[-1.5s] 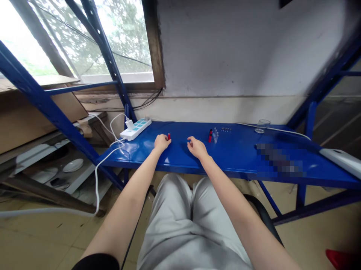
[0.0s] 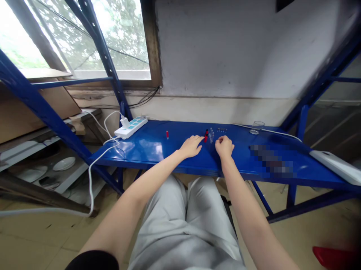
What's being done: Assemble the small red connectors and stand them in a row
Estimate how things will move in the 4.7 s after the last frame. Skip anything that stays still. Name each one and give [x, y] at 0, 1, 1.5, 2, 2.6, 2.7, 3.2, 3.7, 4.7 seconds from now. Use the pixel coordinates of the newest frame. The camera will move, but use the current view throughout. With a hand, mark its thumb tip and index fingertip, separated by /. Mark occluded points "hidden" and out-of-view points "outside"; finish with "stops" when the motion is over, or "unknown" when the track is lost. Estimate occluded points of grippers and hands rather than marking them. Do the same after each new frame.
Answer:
small red connector: [206, 139] [205, 140] [198, 139] [197, 139] [198, 139] [199, 139] [200, 143] [199, 143] [172, 135]
clear plastic connector insert: [211, 140] [211, 141] [211, 141] [203, 142] [202, 142] [202, 142] hidden hidden hidden
left hand: [201, 146]/[205, 138] [204, 140]/[205, 140] [196, 138]/[195, 138] [194, 139]/[194, 139] [195, 139]/[197, 138] [196, 140]/[199, 137] [198, 144]/[201, 141] [198, 144]/[199, 142] [172, 133]/[173, 132]
right hand: [220, 141]/[218, 140] [211, 142]/[213, 143] [211, 142]/[212, 143] [204, 144]/[204, 145] [203, 144]/[204, 146] [203, 144]/[204, 146] [202, 143]/[202, 144] [201, 144]/[202, 146] [200, 145]/[199, 146]

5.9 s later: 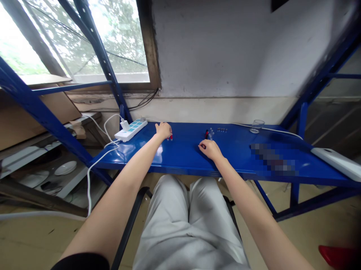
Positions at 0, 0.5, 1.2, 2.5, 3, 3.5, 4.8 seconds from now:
small black connector: [206, 137] [206, 137] [206, 137] [192, 139] [193, 140] [194, 139] [195, 142]
clear plastic connector insert: [211, 138] [211, 138] [211, 138] [211, 139] [208, 139] [199, 141] [198, 142]
left hand: [172, 134]/[171, 134] [172, 135]/[172, 134] [200, 139]/[202, 133] [190, 139]/[190, 137] [191, 141]/[191, 138] [191, 140]/[191, 138] [194, 143]/[194, 140]
right hand: [200, 145]/[201, 148] [200, 145]/[200, 148] [213, 139]/[212, 141] [210, 141]/[212, 141] [206, 140]/[207, 141] [201, 143]/[201, 144] [201, 142]/[201, 144]

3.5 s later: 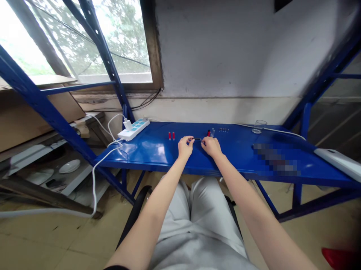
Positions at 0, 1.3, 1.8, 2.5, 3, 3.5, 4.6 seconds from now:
small black connector: [196, 139] [198, 141] [199, 142] [198, 140] [198, 141] [199, 141] [177, 135]
left hand: [193, 140]/[194, 138] [196, 142]/[196, 140] [198, 144]/[197, 141] [197, 141]/[197, 140] [197, 142]/[196, 141] [196, 142]/[197, 141] [176, 132]/[177, 134]

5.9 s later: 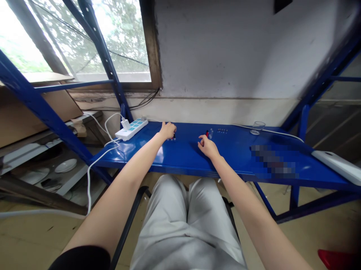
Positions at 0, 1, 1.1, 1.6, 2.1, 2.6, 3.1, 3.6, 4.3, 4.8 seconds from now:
small red connector: [207, 134] [207, 134] [207, 134] [207, 134] [207, 134] [203, 137] [199, 140] [194, 140] stops
clear plastic connector insert: [211, 136] [211, 136] [211, 136] [211, 136] [211, 136] [211, 136] [211, 136] [210, 135] [201, 137] [199, 138]
left hand: [172, 133]/[175, 133] [174, 134]/[176, 133] [174, 134]/[177, 134] [181, 136]/[183, 129] [205, 141]/[207, 131] [206, 138]/[209, 133] [198, 140]/[199, 139] [192, 141]/[192, 140] stops
right hand: [199, 143]/[198, 139] [200, 143]/[199, 139] [200, 143]/[199, 139] [207, 139]/[208, 138] [215, 141]/[215, 138] [214, 143]/[213, 141] [208, 141]/[208, 138] [205, 140]/[208, 137] [204, 139]/[203, 139] [204, 136]/[205, 138]

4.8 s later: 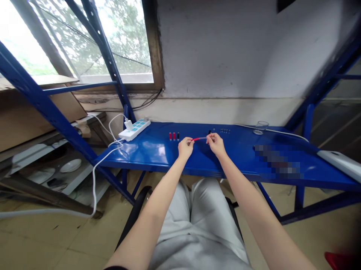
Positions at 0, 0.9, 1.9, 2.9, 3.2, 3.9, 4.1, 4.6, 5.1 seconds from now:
small red connector: [196, 140] [201, 141] [187, 135] [183, 137] stops
left hand: [193, 142]/[193, 140] [199, 142]/[198, 142] [188, 132]/[187, 131] [183, 134]/[183, 134] [183, 134]/[184, 134] [194, 126]/[193, 129] [198, 133]/[198, 140] [197, 140]/[197, 147] [197, 140]/[197, 147]
right hand: [207, 136]/[208, 138] [205, 137]/[206, 141] [210, 135]/[206, 137] [209, 136]/[205, 138] [209, 136]/[205, 138] [212, 140]/[210, 139] [217, 139]/[217, 136] [208, 136]/[214, 136] [204, 135]/[206, 136]

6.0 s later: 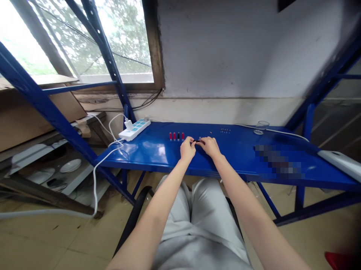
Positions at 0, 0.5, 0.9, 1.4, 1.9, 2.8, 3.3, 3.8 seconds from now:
small black connector: [198, 140] [196, 139] [197, 139] [200, 138] [200, 139] [199, 140] [197, 137] [187, 137]
left hand: [194, 143]/[194, 141] [193, 140]/[192, 139] [195, 140]/[193, 140] [197, 142]/[198, 135] [198, 142]/[198, 139] [197, 142]/[197, 139] [180, 135]/[184, 137] [175, 137]/[180, 139]
right hand: [197, 142]/[199, 144] [201, 141]/[200, 141] [201, 141]/[200, 141] [204, 140]/[203, 140] [203, 142]/[201, 138] [199, 142]/[199, 138] [194, 139]/[195, 139] [188, 141]/[188, 141]

